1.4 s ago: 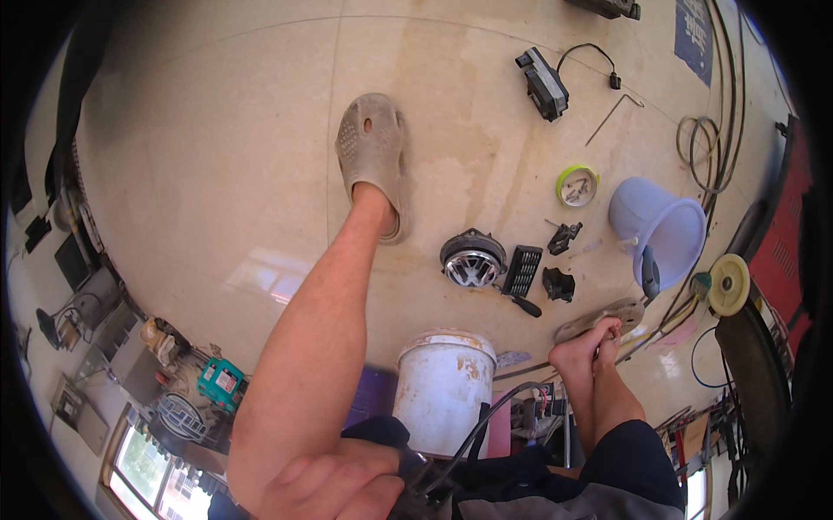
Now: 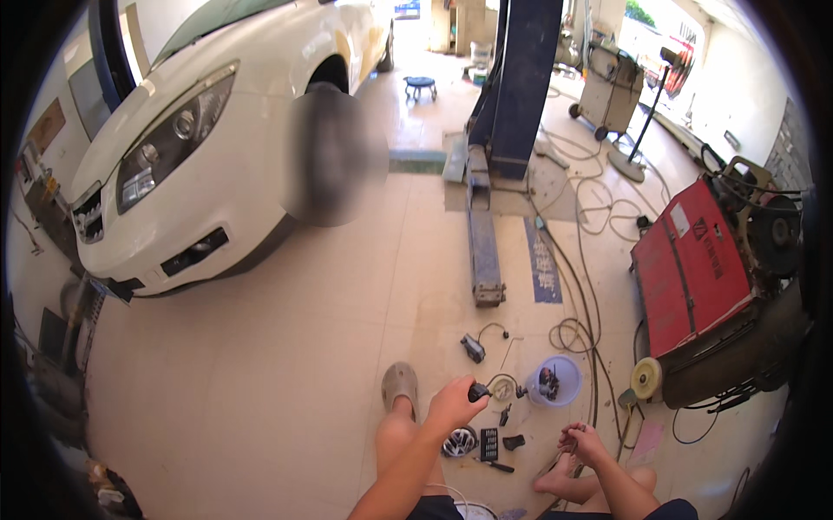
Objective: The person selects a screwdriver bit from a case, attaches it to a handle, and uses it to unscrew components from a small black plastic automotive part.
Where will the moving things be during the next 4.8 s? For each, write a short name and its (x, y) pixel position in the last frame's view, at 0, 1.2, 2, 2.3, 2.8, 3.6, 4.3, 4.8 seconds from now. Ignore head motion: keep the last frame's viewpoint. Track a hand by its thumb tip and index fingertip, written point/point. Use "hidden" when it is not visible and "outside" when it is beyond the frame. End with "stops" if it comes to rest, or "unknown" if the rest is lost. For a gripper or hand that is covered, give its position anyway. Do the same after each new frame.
black plastic automotive part with cable: (478, 391) (526, 332) (536, 345) (531, 344) (516, 344) (513, 335) (513, 335) (519, 339)
silver precision screwdriver handle: hidden (621, 395) (612, 326) (610, 326) (589, 328) (580, 329) (582, 328) (587, 330)
small metal screwdriver bit: hidden (597, 394) (593, 319) (592, 319) (574, 320) (564, 319) (567, 319) (571, 323)
left hand: (486, 398)/(472, 389) (530, 314)/(548, 330) (563, 325)/(557, 322) (563, 325)/(556, 318) (537, 318)/(553, 325) (537, 314)/(547, 315) (540, 315)/(546, 315) (551, 322)/(550, 317)
right hand: (570, 431)/(565, 432) (635, 384)/(615, 390) (613, 323)/(605, 322) (613, 323)/(605, 322) (589, 326)/(585, 325) (579, 327)/(577, 326) (582, 327)/(581, 327) (593, 321)/(588, 325)

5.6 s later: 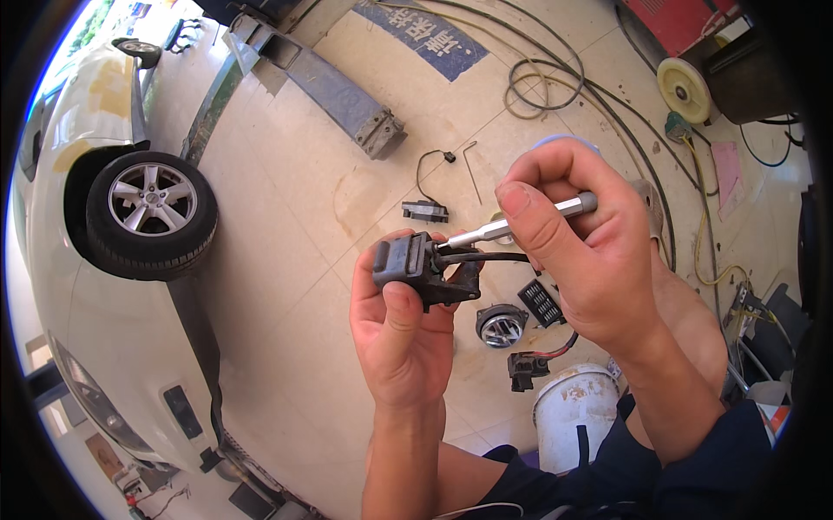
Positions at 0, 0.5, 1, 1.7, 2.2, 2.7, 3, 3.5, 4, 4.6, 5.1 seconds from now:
black plastic automotive part with cable: (415, 266) (413, 269) (416, 269) (418, 273) (416, 273) (414, 273) (419, 274) (423, 268) (412, 276) (415, 291) (415, 293)
silver precision screwdriver handle: (523, 221) (516, 228) (523, 230) (523, 237) (522, 240) (520, 241) (528, 245) (533, 232) (526, 221) (523, 238) (524, 239)
small metal screwdriver bit: (442, 246) (435, 245) (439, 247) (441, 251) (438, 251) (435, 251) (445, 251) (451, 244) (441, 254) (440, 277) (441, 281)
left hand: (371, 292)/(399, 231) (366, 283)/(408, 234) (362, 285)/(408, 235) (369, 280)/(415, 240) unknown
right hand: (506, 191)/(511, 187) (499, 208)/(503, 194) (500, 199)/(494, 198) (506, 214)/(500, 206) (503, 225)/(499, 205) (499, 244)/(494, 209) (505, 244)/(503, 211) (517, 233)/(506, 197) (530, 214)/(512, 192) (536, 224)/(517, 215) (540, 233)/(519, 214)

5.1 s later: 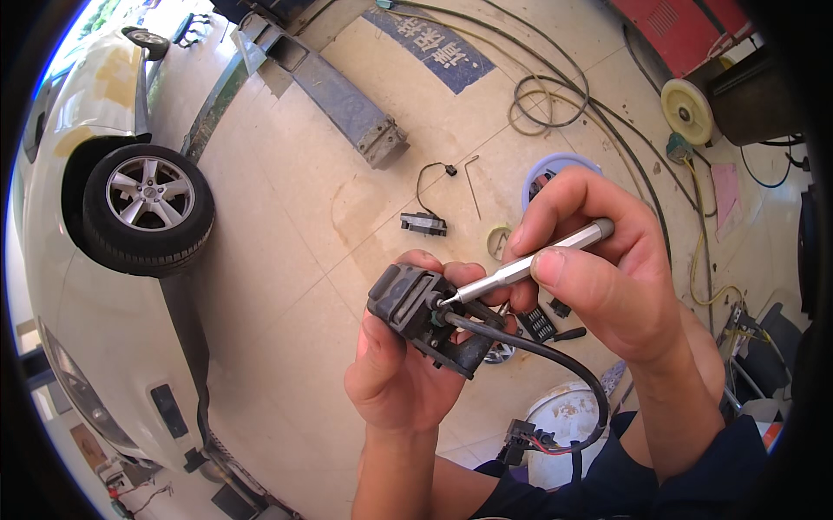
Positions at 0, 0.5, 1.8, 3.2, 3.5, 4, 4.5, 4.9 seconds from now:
black plastic automotive part with cable: (419, 311) (415, 289) (430, 328) (424, 322) stops
silver precision screwdriver handle: (534, 261) (533, 284) (479, 312) stops
left hand: (339, 329)/(425, 255) (387, 311)/(408, 240) (398, 267)/(413, 299) (380, 260)/(412, 287) (383, 257)/(408, 287) (380, 258)/(406, 282) stops
right hand: (551, 257)/(530, 236) (511, 299)/(534, 302) (483, 293)/(494, 347) (479, 311)/(501, 346) (484, 304)/(501, 347) (488, 303)/(504, 353) stops

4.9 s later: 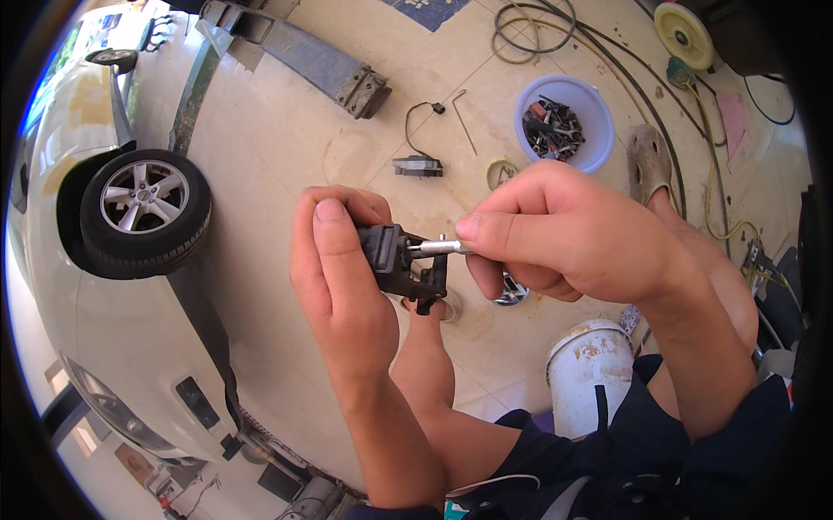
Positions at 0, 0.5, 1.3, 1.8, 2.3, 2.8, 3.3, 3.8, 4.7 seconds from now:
black plastic automotive part with cable: (393, 260) (392, 260) (400, 291) (429, 282) (445, 276) (449, 238) stops
silver precision screwdriver handle: (452, 247) (452, 245) (441, 269) (476, 254) (598, 191) (641, 230) (646, 233) (604, 233) (570, 199)
black screwdriver bit case: hidden hidden hidden hidden (555, 258) (555, 258) (553, 248) (611, 284) (558, 256)
small metal screwdriver bit: (414, 248) (414, 246) (415, 270) hidden hidden hidden hidden hidden hidden
left hand: (325, 200)/(368, 221) (317, 201)/(362, 221) (339, 216)/(374, 251) (375, 203)/(386, 236) (450, 236)/(437, 250) (422, 245)/(428, 259) (554, 259)/(536, 274) (538, 265)/(529, 258) (549, 250)/(534, 218)
right hand: (462, 233)/(499, 296) (469, 231)/(501, 296) (454, 275)/(481, 304) (489, 256)/(489, 258) (576, 183)/(567, 204) (615, 234)/(612, 232) (622, 244)/(624, 239) (587, 250)/(590, 243) (535, 220)/(556, 212)

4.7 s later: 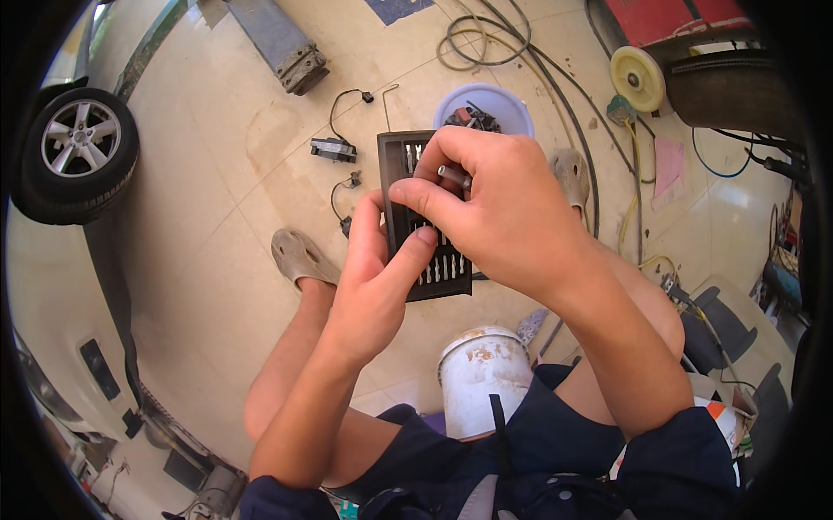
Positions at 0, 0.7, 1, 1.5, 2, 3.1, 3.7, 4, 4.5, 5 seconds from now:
silver precision screwdriver handle: (454, 175) (470, 161) (477, 154) (473, 163) (472, 175) hidden hidden hidden hidden hidden
black screwdriver bit case: (424, 216) (391, 187) (381, 184) (368, 169) (358, 161) (375, 169) (427, 186) (416, 221) (461, 246) (449, 281)
small metal screwdriver bit: hidden hidden hidden hidden hidden hidden (412, 211) (387, 197) (348, 175) (371, 174)
left hand: (428, 225)/(421, 196) (398, 213)/(403, 163) (381, 195)/(398, 160) (378, 200)/(389, 154) (393, 223)/(379, 166) (420, 234)/(392, 191) (416, 222)/(396, 200) (395, 208)/(392, 197) (356, 188)/(345, 195) (367, 189)/(366, 170)
right hand: (413, 188)/(440, 188) (429, 113)/(437, 147) (420, 135)/(427, 161) (418, 167)/(424, 158) (422, 203)/(421, 165) (410, 193)/(401, 185) (427, 181)/(439, 178) (414, 193)/(441, 193) (461, 231)/(467, 226) (452, 279)/(463, 270)

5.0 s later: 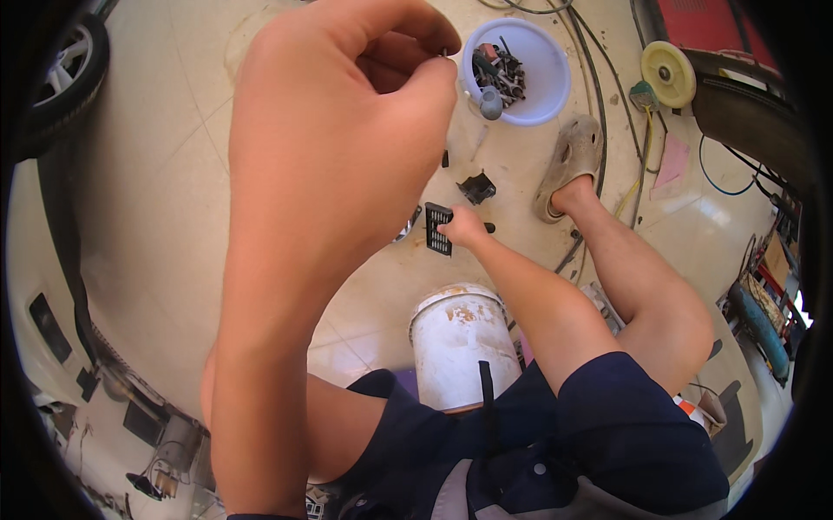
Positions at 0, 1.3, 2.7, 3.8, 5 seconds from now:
black plastic automotive part with cable: hidden hidden (330, 160) outside outside
silver precision screwdriver handle: hidden (468, 39) (644, 67) outside outside
small metal screwdriver bit: (446, 55) (430, 23) (642, 65) outside outside
left hand: (438, 72)/(436, 49) (410, 7)/(421, 4) (344, 164)/(327, 171) outside outside
right hand: (440, 228)/(452, 219) (485, 43)/(458, 55) (648, 67)/(645, 87) outside outside

